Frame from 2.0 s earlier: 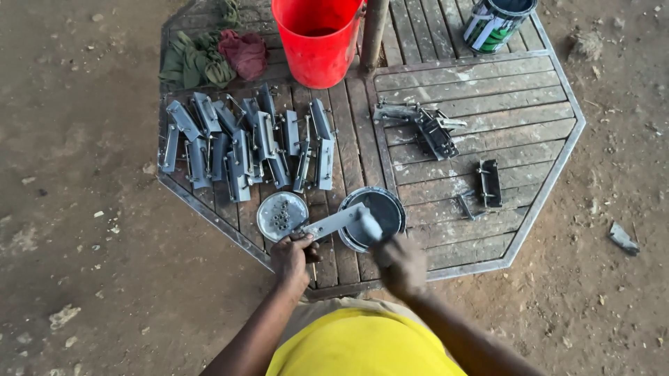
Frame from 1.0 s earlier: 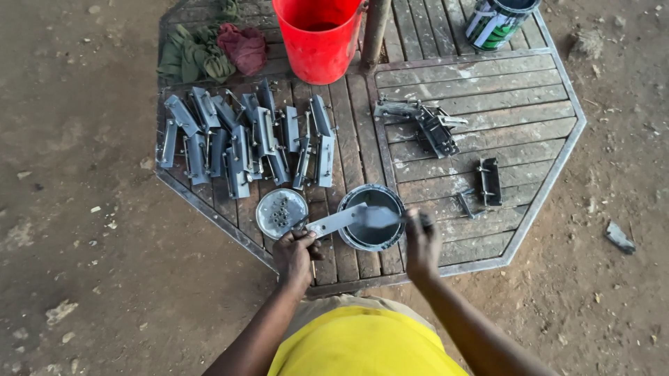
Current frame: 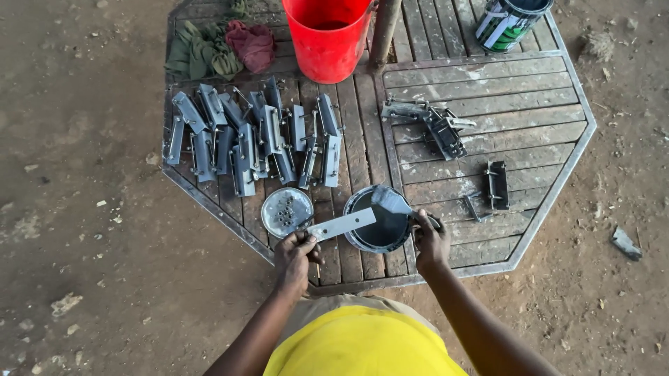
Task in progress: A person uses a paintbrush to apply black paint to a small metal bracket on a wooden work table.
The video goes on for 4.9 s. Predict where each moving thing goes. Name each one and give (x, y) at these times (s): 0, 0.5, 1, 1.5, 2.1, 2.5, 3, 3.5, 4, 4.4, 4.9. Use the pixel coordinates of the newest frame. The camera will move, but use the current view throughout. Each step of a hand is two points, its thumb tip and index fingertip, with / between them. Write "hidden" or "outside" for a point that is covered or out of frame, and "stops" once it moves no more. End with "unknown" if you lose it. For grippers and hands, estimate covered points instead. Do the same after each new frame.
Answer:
grey metal angle bracket with holes: (342, 225) (332, 232) (297, 235) (244, 226) (217, 236) (217, 229) (222, 231) (221, 231) (231, 229) (239, 227) (237, 225)
small metal plate with two long bolts: hidden hidden hidden (310, 240) (289, 215) (255, 235) (243, 240) (231, 240) (243, 235) (250, 237) (238, 230)
left hand: (314, 236)/(314, 241) (305, 246)/(305, 250) (272, 252)/(271, 254) (218, 239)/(219, 243) (184, 243)/(182, 243) (182, 224)/(183, 231) (191, 221)/(190, 226) (210, 224)/(209, 227) (214, 227)/(216, 230) (218, 234)/(218, 237) (205, 230)/(201, 243)
right hand: (421, 212)/(421, 215) (420, 207)/(421, 216) (395, 269)/(394, 270) (304, 241)/(306, 239) (306, 218)/(295, 225) (268, 241)/(264, 256) (259, 251)/(260, 262) (237, 257)/(257, 264) (245, 241)/(265, 246) (242, 243)/(266, 247) (247, 244)/(260, 247)

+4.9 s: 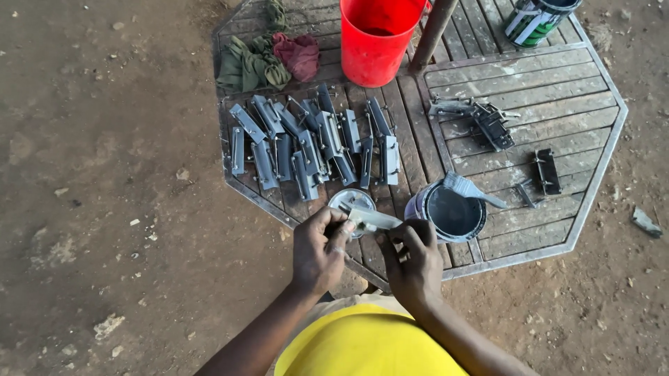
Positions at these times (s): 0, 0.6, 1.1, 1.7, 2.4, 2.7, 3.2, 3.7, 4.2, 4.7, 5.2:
grey metal angle bracket with holes: (372, 219) (371, 200) (357, 206) (364, 202) (372, 204) (372, 202) (343, 227) (347, 237) (341, 241) (352, 242) (363, 242)
small metal plate with two long bolts: (366, 226) (370, 200) (357, 207) (364, 207) hidden hidden hidden hidden hidden hidden hidden
left hand: (350, 226)/(348, 238) (349, 204)/(346, 211) (345, 204)/(350, 216) (350, 204)/(351, 221) (365, 218)/(351, 228) (364, 214)/(347, 223) (347, 228)/(314, 224) (356, 245)/(314, 228) (351, 248)/(312, 229) (360, 247)/(313, 218) (371, 243)/(322, 218)
right hand: (379, 237)/(389, 239) (347, 231)/(379, 215) (349, 220)/(346, 226) (338, 208)/(338, 217) (366, 206)/(344, 228) (369, 201)/(341, 227) (382, 249)/(385, 249) (370, 240)/(378, 240) (423, 263)/(426, 264) (497, 199)/(507, 205) (484, 191)/(488, 197)

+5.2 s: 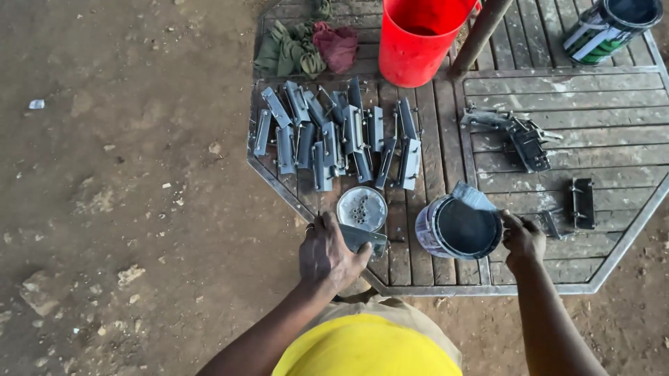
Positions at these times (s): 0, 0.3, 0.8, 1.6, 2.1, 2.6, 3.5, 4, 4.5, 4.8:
paintbrush coated in grey paint: (485, 205) (502, 209) (491, 227) (476, 224) (475, 223) (471, 228) (478, 231) (478, 230) (484, 225) (491, 220)
grey metal angle bracket with holes: (363, 240) (375, 239) (404, 226) (429, 212) (421, 212) (420, 210) (426, 209) (421, 209) stops
left hand: (371, 242)/(327, 210) (385, 241)/(340, 211) (414, 231)/(368, 196) (439, 218)/(391, 184) (429, 219)/(383, 196) (430, 211)/(383, 188) (431, 217)/(392, 197) (428, 216)/(387, 196) stops
right hand: (503, 211)/(507, 218) (531, 216)/(531, 222) (487, 230)/(491, 226) (479, 219)/(481, 220) (473, 219)/(479, 223) (471, 227)/(478, 230) (476, 230)/(484, 234) (472, 229)/(481, 235) (478, 223)/(486, 227) (486, 224)/(490, 226)

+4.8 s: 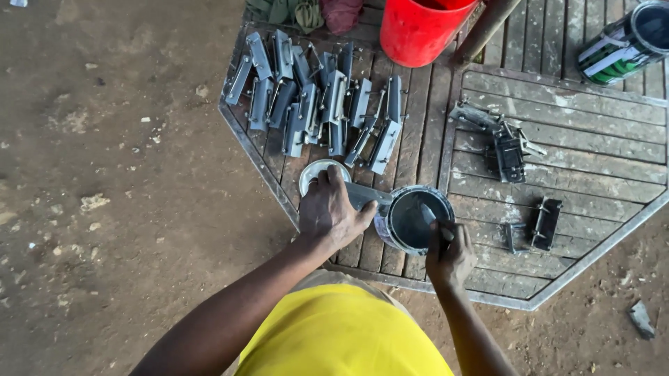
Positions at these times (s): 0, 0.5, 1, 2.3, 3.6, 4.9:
paintbrush coated in grey paint: (435, 221) (431, 242) (443, 231) (441, 238) (466, 248) (495, 209)
grey metal angle bracket with holes: (367, 196) (369, 193) (377, 194) (389, 195) (409, 205) (406, 182)
small metal plate with two long bolts: hidden hidden hidden hidden (400, 201) (386, 185)
left hand: (372, 202)/(335, 172) (374, 201)/(339, 171) (382, 208)/(351, 172) (394, 207)/(366, 170) (409, 191)/(382, 201) (391, 158)/(381, 171)
right hand: (435, 225)/(439, 228) (430, 243)/(433, 245) (468, 235)/(470, 248) (466, 237)/(463, 246) (494, 264)/(490, 263) (516, 231)/(511, 223)

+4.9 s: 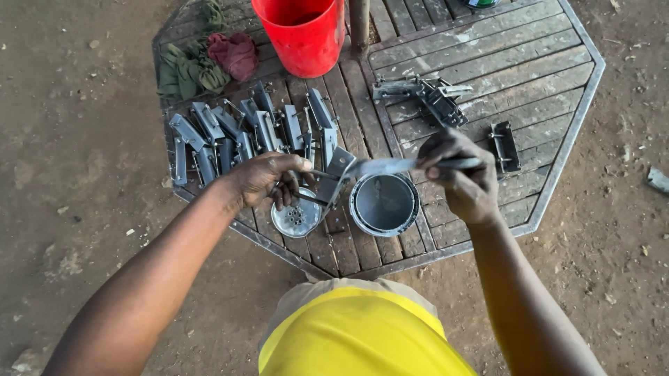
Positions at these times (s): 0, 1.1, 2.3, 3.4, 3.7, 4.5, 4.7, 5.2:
paintbrush coated in grey paint: (402, 165) (408, 170) (409, 155) (419, 154) (392, 151) (409, 170) (391, 154) (395, 158)
grey metal angle bracket with holes: (334, 178) (334, 168) (335, 169) (332, 166) (335, 165) (330, 155) (335, 157) (330, 144)
small metal plate with two long bolts: (320, 189) (319, 179) (324, 179) (320, 174) (323, 173) (315, 167) (320, 165) (316, 156)
left hand: (308, 165)/(311, 179) (308, 155)/(310, 172) (312, 158)/(309, 167) (301, 155)/(306, 159) (299, 152)/(311, 154) (287, 146)/(306, 149) (293, 145)/(310, 146) (290, 139)/(303, 142)
right hand: (427, 174)/(423, 170) (427, 187)/(423, 185) (446, 139)/(438, 147) (463, 156)/(453, 155) (436, 161)/(430, 152) (450, 187)/(445, 176) (437, 175)/(430, 167) (435, 189)/(424, 179)

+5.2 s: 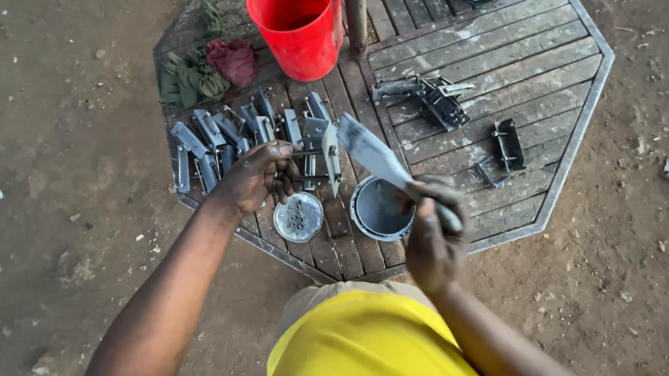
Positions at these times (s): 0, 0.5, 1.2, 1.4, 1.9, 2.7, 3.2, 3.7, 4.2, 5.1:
paintbrush coated in grey paint: (389, 169) (386, 165) (378, 185) (372, 158) (387, 123) (372, 199) (332, 211) (312, 221) (315, 214) (323, 214)
grey metal angle bracket with holes: (326, 154) (325, 148) (320, 149) (320, 150) (318, 154) (299, 167) (283, 153) (271, 153) (247, 162) (208, 247)
small metal plate with two long bolts: (313, 166) (313, 161) (307, 160) (306, 162) (304, 164) (282, 177) (267, 172) (257, 172) (231, 177) (185, 228)
left hand: (285, 150)/(300, 151) (289, 150)/(294, 151) (282, 149)/(288, 150) (286, 150)/(291, 152) (278, 152)/(287, 152) (251, 159)/(275, 157) (235, 158)/(262, 157) (223, 160)/(250, 159) (196, 164)/(230, 156) (161, 250)/(195, 164)
right hand: (430, 201)/(419, 190) (411, 180)/(402, 174) (398, 177)/(391, 186) (399, 146)/(391, 158) (431, 122)/(423, 121) (401, 207)/(392, 195) (358, 231)/(355, 216) (330, 243)/(329, 231) (344, 224)/(337, 216) (364, 184)/(344, 193)

